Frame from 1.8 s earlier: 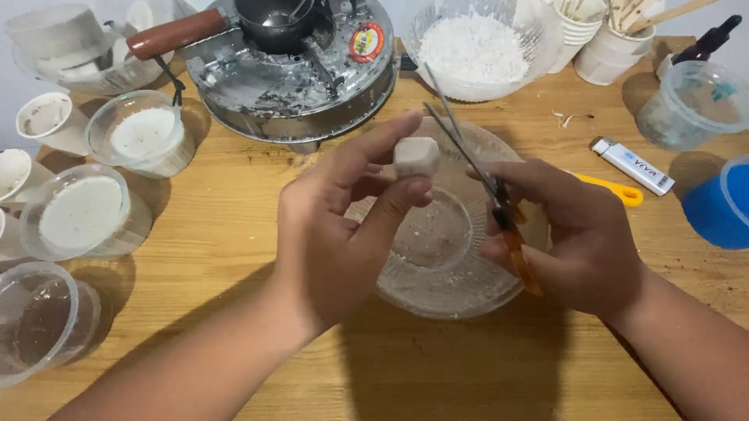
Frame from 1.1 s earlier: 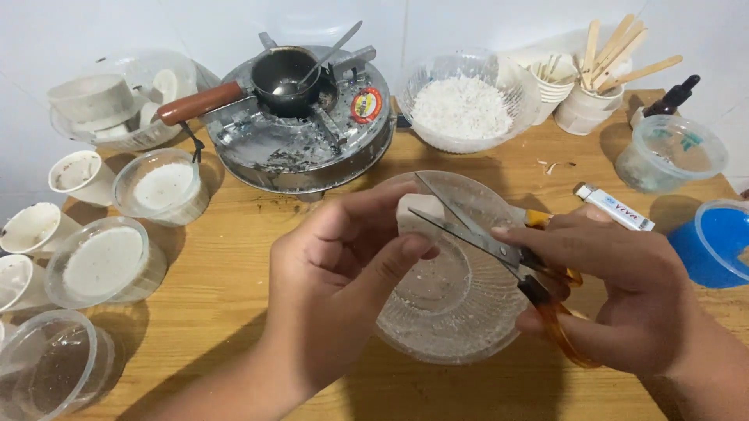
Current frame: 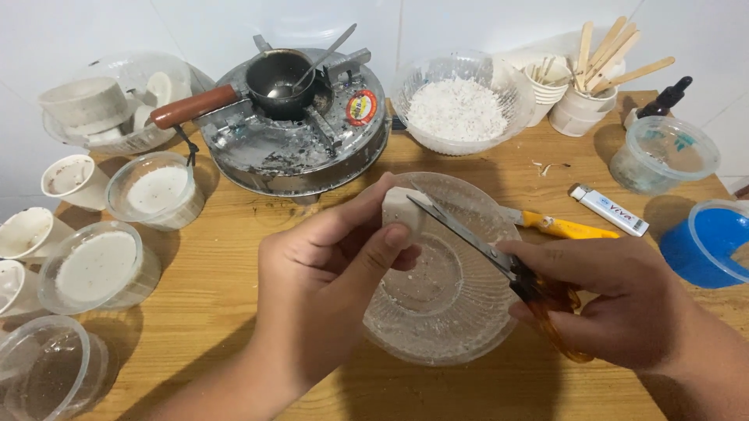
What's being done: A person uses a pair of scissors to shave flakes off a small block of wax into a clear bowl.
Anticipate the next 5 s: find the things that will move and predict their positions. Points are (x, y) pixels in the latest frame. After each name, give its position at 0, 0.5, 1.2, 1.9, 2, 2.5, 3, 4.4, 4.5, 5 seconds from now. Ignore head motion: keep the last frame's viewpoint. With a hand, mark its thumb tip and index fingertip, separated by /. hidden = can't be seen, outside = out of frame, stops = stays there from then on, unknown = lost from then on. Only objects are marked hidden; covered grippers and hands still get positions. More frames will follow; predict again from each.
orange-handled scissors: (510, 267) (514, 265) (512, 266) (514, 271) (513, 270) (513, 272) (510, 271) (514, 274) (517, 281) (516, 283)
left hand: (400, 236)/(391, 182) (398, 231)/(389, 180) (396, 231)/(388, 182) (404, 237)/(400, 186) (403, 236)/(399, 184) (405, 241)/(401, 189) stops
right hand: (517, 308)/(505, 251) (520, 306)/(503, 253) (527, 302)/(501, 256) (521, 302)/(492, 263) (527, 298)/(500, 262) (526, 296)/(497, 264) (519, 305)/(489, 270) (524, 306)/(493, 265) (581, 330)/(532, 336) (519, 325)/(491, 267)

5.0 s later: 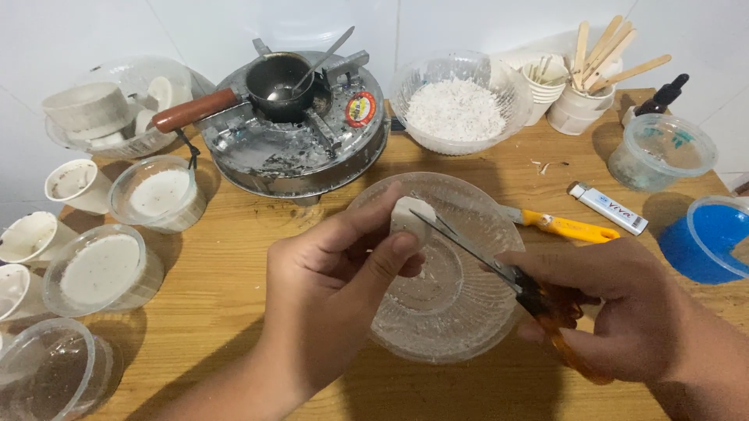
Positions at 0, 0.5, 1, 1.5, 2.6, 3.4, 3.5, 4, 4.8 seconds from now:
orange-handled scissors: (515, 281) (513, 273) (515, 278) (512, 273) (504, 278) stops
left hand: (409, 244)/(399, 194) (407, 242)/(399, 191) (402, 238)/(400, 187) (399, 236)/(399, 198) (396, 233)/(397, 194) (400, 238)/(402, 196) (397, 235)/(400, 196) stops
right hand: (518, 323)/(490, 266) (518, 300)/(495, 270) (505, 319)/(480, 267) (514, 294)/(488, 263) (509, 305)/(487, 269) (522, 318)/(482, 265) (520, 299)/(484, 265) (514, 312)/(481, 266) (554, 315)/(477, 270)

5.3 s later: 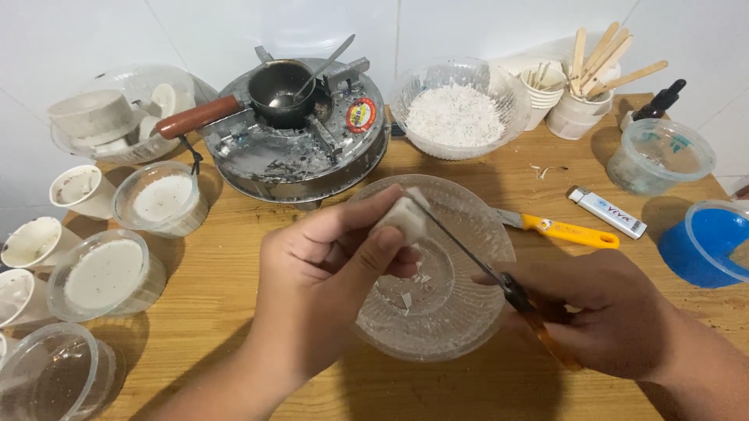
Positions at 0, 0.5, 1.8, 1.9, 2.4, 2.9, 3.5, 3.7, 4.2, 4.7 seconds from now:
small white wax block: (406, 218) (402, 217) (416, 230) (420, 233) (417, 231) (423, 239) (424, 242) (421, 236) (416, 234) (420, 239)
left hand: (394, 237)/(397, 198) (391, 238)/(394, 198) (405, 248)/(409, 210) (407, 252)/(411, 216) (404, 249)/(408, 211) (413, 255)/(418, 217) (413, 260)/(414, 223) (409, 254)/(412, 217) (405, 250)/(409, 213) (411, 259)/(413, 216)
right hand: (517, 313)/(479, 280) (533, 326)/(498, 316) (521, 307)/(479, 278) (519, 314)/(477, 286) (523, 313)/(481, 269) (533, 314)/(479, 281) (503, 340)/(469, 283) (516, 310)/(475, 275) (507, 314)/(473, 274) (500, 346)/(466, 278)

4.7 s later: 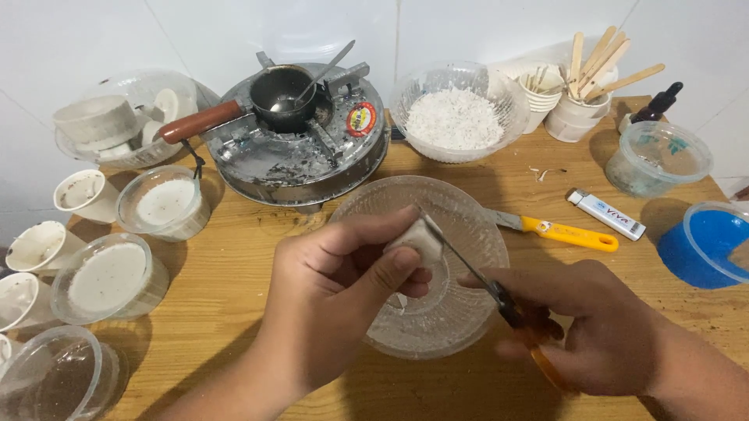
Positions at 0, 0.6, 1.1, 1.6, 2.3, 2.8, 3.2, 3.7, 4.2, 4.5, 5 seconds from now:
small white wax block: (420, 241) (419, 238) (422, 244) (390, 220) (408, 232) (416, 233) (416, 234) (416, 237) (405, 232) (409, 238) (403, 231)
orange-handled scissors: (496, 292) (494, 290) (494, 291) (496, 285) (499, 292) (495, 291) (491, 295) (492, 306) (482, 310) stops
left hand: (411, 261)/(412, 218) (408, 258)/(410, 219) (412, 265)/(414, 222) (408, 249)/(390, 195) (424, 271)/(403, 212) (418, 259)/(397, 224) (419, 259)/(402, 238) (417, 260)/(405, 242) (410, 248)/(394, 240) (415, 257)/(396, 245) (407, 248)/(388, 243)
right hand: (500, 347)/(465, 280) (524, 322)/(471, 281) (498, 334)/(466, 279) (497, 340)/(478, 286) (502, 348)/(477, 301) (508, 346)/(479, 311) (493, 346)/(469, 309) (501, 360)/(467, 327) (487, 359)/(462, 338) (488, 363)/(463, 338) (493, 363)/(464, 342)

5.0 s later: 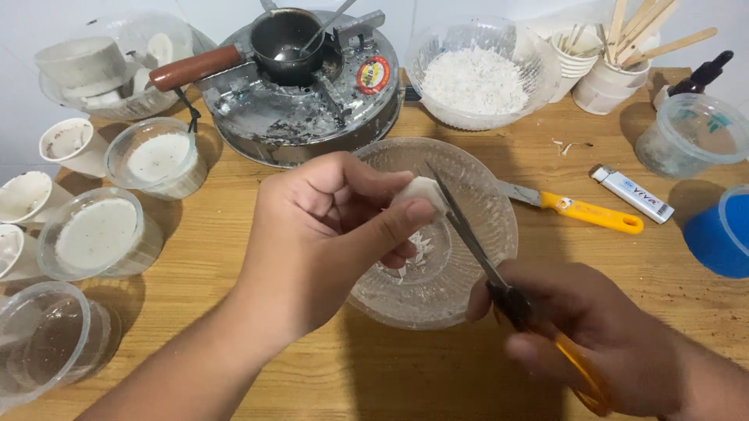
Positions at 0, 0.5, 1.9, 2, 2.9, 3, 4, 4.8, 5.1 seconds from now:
right hand: (511, 344)/(477, 319) (497, 337)/(477, 319) (505, 348)/(499, 346) (495, 338)/(496, 337) (518, 345)/(493, 340) (503, 339)/(502, 346) (489, 332)/(505, 339) (488, 331)/(510, 339) (489, 330)/(503, 335)

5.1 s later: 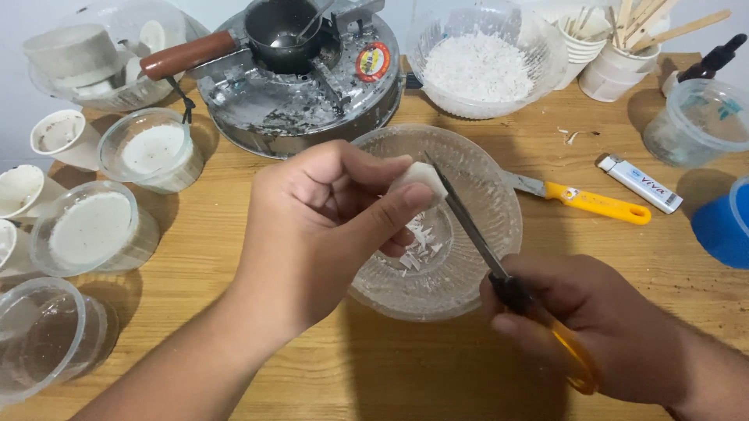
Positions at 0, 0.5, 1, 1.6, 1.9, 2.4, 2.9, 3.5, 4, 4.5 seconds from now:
right hand: (493, 324)/(507, 329) (493, 321)/(502, 323) (498, 334)/(488, 322) (496, 328)/(502, 331) (509, 349)/(492, 328) (500, 331)/(501, 333) (494, 323)/(508, 327) (499, 340)/(492, 326) (509, 345)/(485, 321) (514, 349)/(482, 324)

